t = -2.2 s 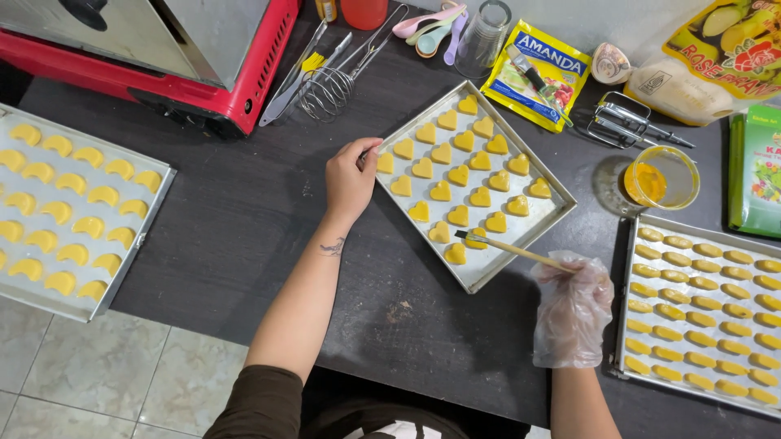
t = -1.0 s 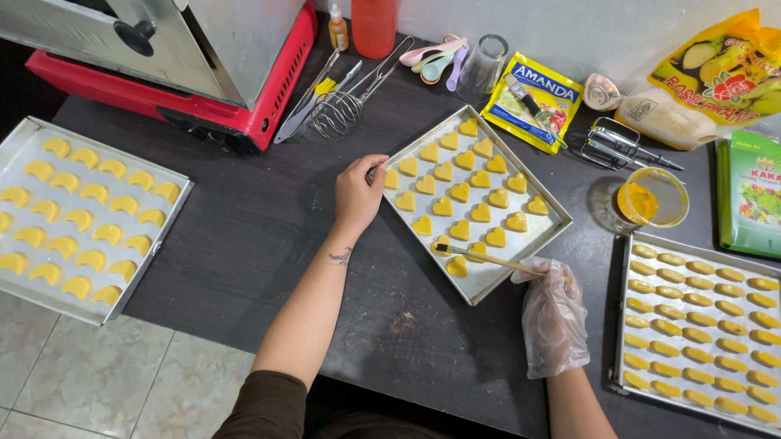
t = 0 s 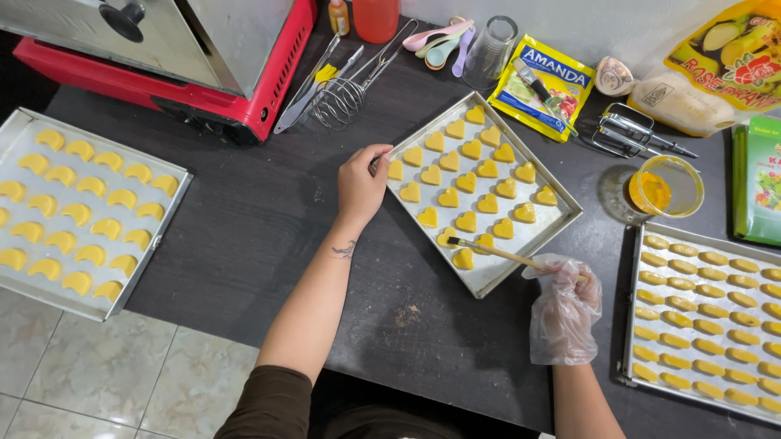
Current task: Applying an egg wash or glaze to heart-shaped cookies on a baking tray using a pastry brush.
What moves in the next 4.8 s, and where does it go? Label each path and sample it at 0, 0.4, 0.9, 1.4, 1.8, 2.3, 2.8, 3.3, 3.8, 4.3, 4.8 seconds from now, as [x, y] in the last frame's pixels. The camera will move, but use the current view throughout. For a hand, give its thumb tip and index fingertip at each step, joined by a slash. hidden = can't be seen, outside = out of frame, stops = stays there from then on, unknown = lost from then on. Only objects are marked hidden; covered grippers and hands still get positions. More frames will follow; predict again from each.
wooden-handled pastry brush: [505, 255] [504, 254] [497, 257] [514, 261] [510, 255] [501, 254] [503, 261] [621, 238] [721, 235] [698, 199] [709, 200]
right hand: [553, 255]/[544, 265] [553, 258]/[539, 268] [552, 258]/[541, 267] [564, 258]/[544, 268] [573, 262]/[552, 275] [551, 266]/[534, 278] [567, 286]/[538, 287] [672, 273]/[664, 283] outside/[775, 287] [729, 204]/[718, 205] [738, 202]/[725, 203]

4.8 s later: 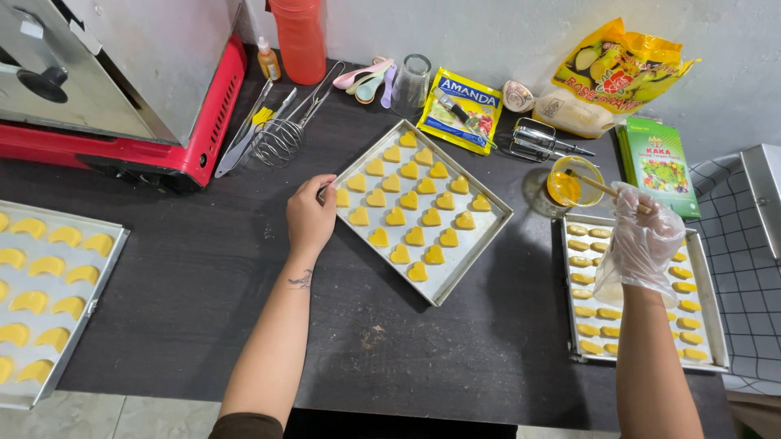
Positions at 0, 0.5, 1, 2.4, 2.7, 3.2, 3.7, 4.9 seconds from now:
wooden-handled pastry brush: [607, 190] [607, 197] [590, 218] [459, 259] stops
right hand: [627, 188]/[619, 190] [652, 200]/[638, 199] [659, 229]/[633, 236] [509, 257]/[492, 265] [497, 260]/[482, 262] [494, 256]/[481, 259] [504, 258]/[491, 261] [518, 258]/[505, 267]

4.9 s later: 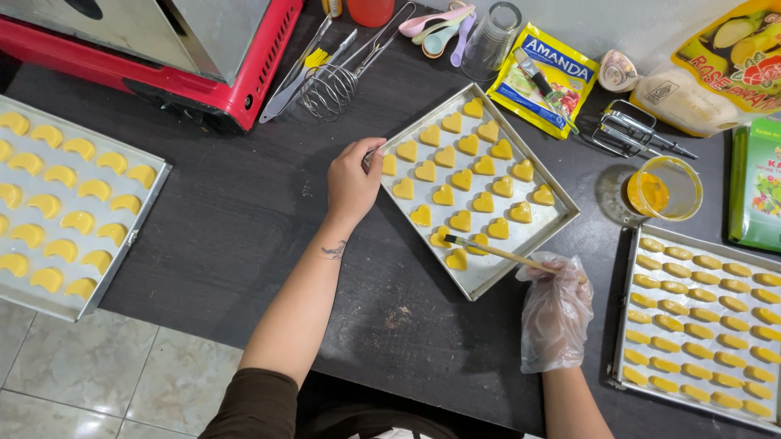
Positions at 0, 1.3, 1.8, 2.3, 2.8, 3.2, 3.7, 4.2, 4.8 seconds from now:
wooden-handled pastry brush: [505, 254] [517, 257] [548, 250] [582, 216] [555, 219] [544, 220] [568, 218] [577, 195] [571, 194]
metal tray of heart-shaped cookies: [473, 190] [471, 193] [475, 200] [471, 219] [469, 230] stops
left hand: [379, 153]/[384, 142] [377, 151]/[383, 141] [394, 157]/[392, 150] [394, 167]/[398, 159] [400, 166]/[399, 160] [389, 155]/[387, 145] stops
right hand: [577, 264]/[559, 272] [589, 262]/[564, 270] [613, 259]/[602, 268] [622, 246]/[613, 245] [608, 243]/[594, 239] [603, 238]/[586, 240] [612, 231]/[601, 234] [622, 192]/[606, 200] [639, 203]/[610, 210]

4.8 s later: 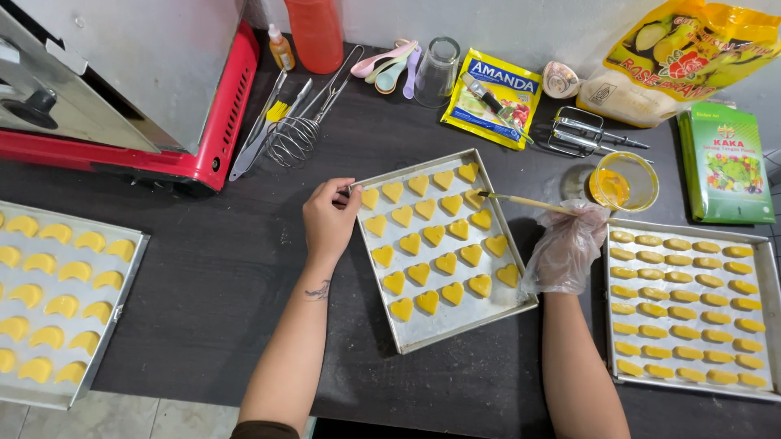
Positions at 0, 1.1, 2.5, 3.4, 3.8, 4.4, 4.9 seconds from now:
wooden-handled pastry brush: [536, 204] [526, 205] [519, 214] [521, 213] [536, 213] [533, 215] [527, 221]
right hand: [598, 204]/[575, 213] [585, 211]/[551, 221] [564, 225]/[540, 225] [567, 219]/[544, 225] [586, 226]/[557, 227] [595, 230]/[562, 233] [577, 240]/[554, 242]

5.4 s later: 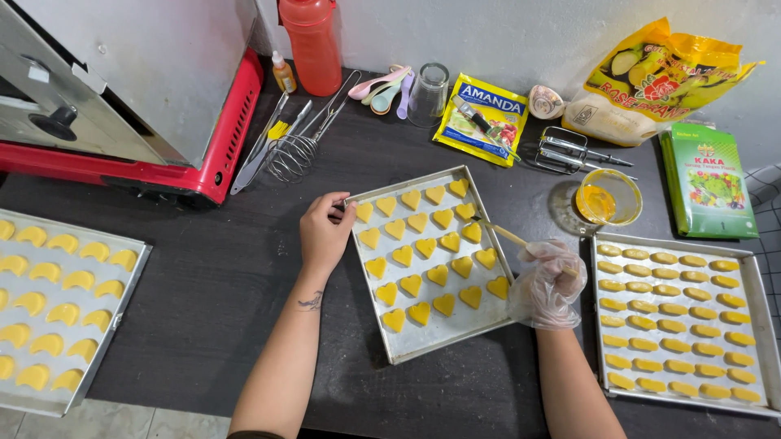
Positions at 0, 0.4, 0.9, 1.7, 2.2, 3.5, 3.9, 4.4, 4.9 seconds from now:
wooden-handled pastry brush: [516, 239] [515, 238] [514, 241] [514, 242] [512, 233] [609, 221] [619, 221] stops
right hand: [561, 249]/[535, 252] [543, 250]/[526, 247] [538, 256]/[525, 257] [548, 262]/[536, 262] [533, 254]/[528, 256] [627, 238]/[616, 242] [639, 239]/[627, 242] [650, 250]/[637, 251] [658, 254]/[644, 255]

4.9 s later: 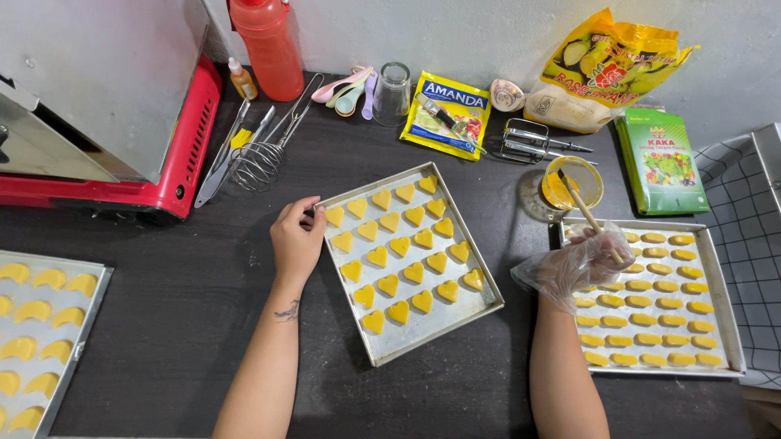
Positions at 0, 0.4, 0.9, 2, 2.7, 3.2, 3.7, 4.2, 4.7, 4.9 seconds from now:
wooden-handled pastry brush: [585, 211] [584, 220] [558, 214] [428, 249] [420, 243] [417, 246] [420, 244] [421, 242] [414, 248] [414, 248]
left hand: [318, 210]/[316, 198] [313, 213]/[317, 200] [304, 212]/[309, 199] [319, 217]/[331, 214] stops
right hand: [620, 236]/[609, 237] [619, 242]/[598, 243] [593, 242]/[565, 230] [460, 287]/[451, 271] [452, 280]/[445, 270] [450, 278]/[441, 270] [441, 289]/[441, 268] [438, 287]/[439, 263] [440, 295]/[435, 269] [438, 295]/[433, 268]

